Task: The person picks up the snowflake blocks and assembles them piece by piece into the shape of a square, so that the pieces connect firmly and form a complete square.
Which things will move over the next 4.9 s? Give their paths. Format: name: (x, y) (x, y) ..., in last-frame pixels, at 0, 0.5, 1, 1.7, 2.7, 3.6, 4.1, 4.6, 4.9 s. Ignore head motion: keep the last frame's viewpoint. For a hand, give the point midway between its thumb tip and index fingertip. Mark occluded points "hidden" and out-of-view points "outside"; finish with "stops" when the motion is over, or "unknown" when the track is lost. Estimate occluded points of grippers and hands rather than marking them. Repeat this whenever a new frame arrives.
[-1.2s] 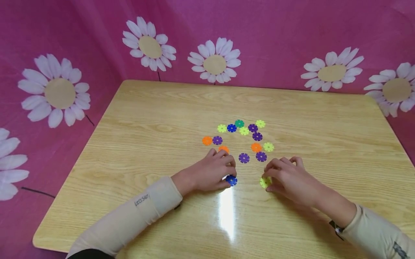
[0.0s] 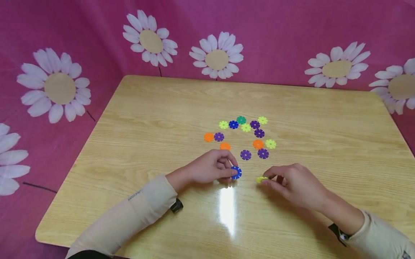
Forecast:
blue snowflake block: (236, 173) (238, 171) (239, 174) (240, 175) (236, 175) (234, 178) (235, 181) stops
yellow-green snowflake block: (261, 179) (257, 177) (253, 174) (250, 175) (244, 174) (244, 178) stops
left hand: (238, 169) (239, 166) (240, 169) (241, 170) (243, 167) (244, 174) (245, 177) stops
right hand: (264, 179) (259, 178) (255, 175) (254, 177) (246, 176) (259, 159) (261, 152) stops

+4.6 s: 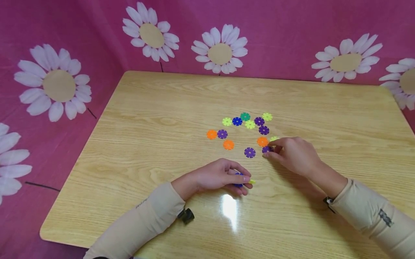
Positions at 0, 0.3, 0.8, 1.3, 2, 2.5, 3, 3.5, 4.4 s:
blue snowflake block: (239, 181) (238, 181) (239, 180) (238, 177) (237, 174) (239, 175) (240, 173) (238, 178) (234, 180)
yellow-green snowflake block: (250, 181) (249, 180) (251, 177) (249, 174) (248, 171) (250, 173) (250, 174) (248, 175) hidden
purple snowflake block: (267, 150) (267, 150) (267, 151) (266, 159) (262, 168) (261, 172) (259, 174) (258, 174) (253, 176)
left hand: (249, 176) (249, 177) (250, 174) (248, 171) (247, 168) (250, 169) (251, 171) (255, 173) (253, 175)
right hand: (266, 151) (265, 151) (267, 150) (267, 158) (265, 166) (264, 170) (261, 173) (260, 173) (259, 158)

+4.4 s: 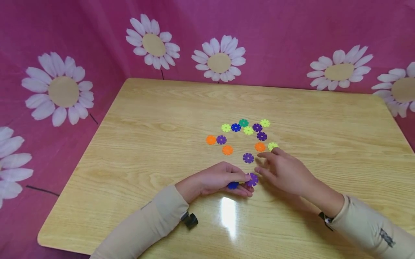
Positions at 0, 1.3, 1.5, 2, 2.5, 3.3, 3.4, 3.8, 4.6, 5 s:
blue snowflake block: (233, 184) (230, 183) (228, 182) (226, 180) (225, 180) (226, 181) (226, 181) (224, 183) (221, 186) (218, 186)
yellow-green snowflake block: hidden (239, 180) (236, 180) (234, 177) (233, 177) (233, 179) (233, 179) (232, 180) (232, 183) (229, 182)
purple snowflake block: (252, 180) (248, 178) (246, 177) (243, 174) (243, 174) (243, 177) (243, 177) (243, 179) (240, 181) (236, 181)
purple snowflake block: (248, 158) (249, 158) (248, 159) (253, 163) (254, 171) (253, 175) (253, 175) (252, 177) (247, 178) (245, 178)
left hand: (251, 179) (249, 178) (247, 176) (244, 172) (243, 171) (246, 173) (246, 173) (246, 175) (253, 177) (250, 177)
right hand: (257, 162) (249, 159) (250, 159) (255, 162) (259, 168) (258, 175) (258, 176) (257, 177) (253, 174) (262, 163)

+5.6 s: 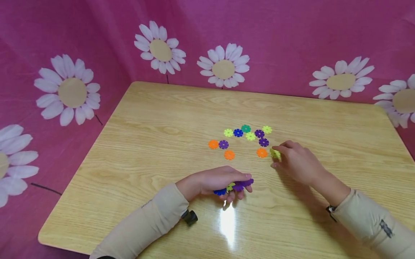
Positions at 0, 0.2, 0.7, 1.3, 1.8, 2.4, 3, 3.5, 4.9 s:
yellow-green snowflake block: (275, 153) (275, 152) (275, 152) (274, 156) (267, 166) (261, 176) (259, 179) (258, 181) (255, 182)
right hand: (272, 156) (273, 153) (273, 153) (275, 155) (269, 164) (263, 173) (261, 175) (260, 178) (258, 179)

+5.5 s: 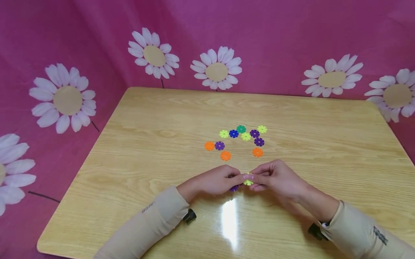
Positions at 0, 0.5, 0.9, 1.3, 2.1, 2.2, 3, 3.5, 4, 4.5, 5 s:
purple snowflake block: hidden (243, 180) (240, 179) (239, 178) (238, 179) (238, 179) (237, 177) (235, 175) (234, 175) (235, 174) (239, 174)
yellow-green snowflake block: (248, 179) (250, 174) (247, 173) (245, 173) (244, 174) (245, 173) (244, 171) stops
orange snowflake block: (258, 153) (258, 153) (258, 153) (258, 153) (256, 153) (257, 152) (256, 156) (255, 161) (253, 168) stops
left hand: (245, 181) (248, 175) (248, 173) (246, 173) (245, 174) (246, 174) (244, 172) (242, 170) (241, 170) (242, 169) (245, 169)
right hand: (249, 176) (251, 170) (248, 167) (258, 157) (257, 153) (257, 153) (257, 154) (258, 160) (256, 167) (255, 171) (255, 172)

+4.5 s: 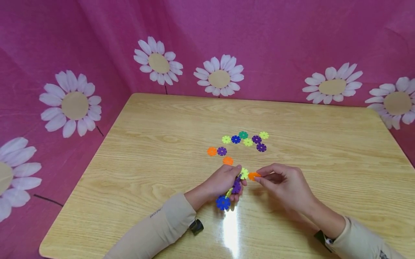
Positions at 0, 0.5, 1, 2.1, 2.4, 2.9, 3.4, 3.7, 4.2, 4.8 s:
blue snowflake block: (223, 202) (228, 205) (227, 204) (229, 200) (230, 200) (238, 205) (241, 209) (238, 211) stops
yellow-green snowflake block: (229, 193) (233, 195) (233, 193) (233, 189) (234, 190) (240, 193) (242, 196) (239, 198) stops
right hand: (257, 176) (257, 177) (255, 175) (254, 171) (255, 171) (256, 171) (255, 172) (253, 171) (260, 164) (262, 150)

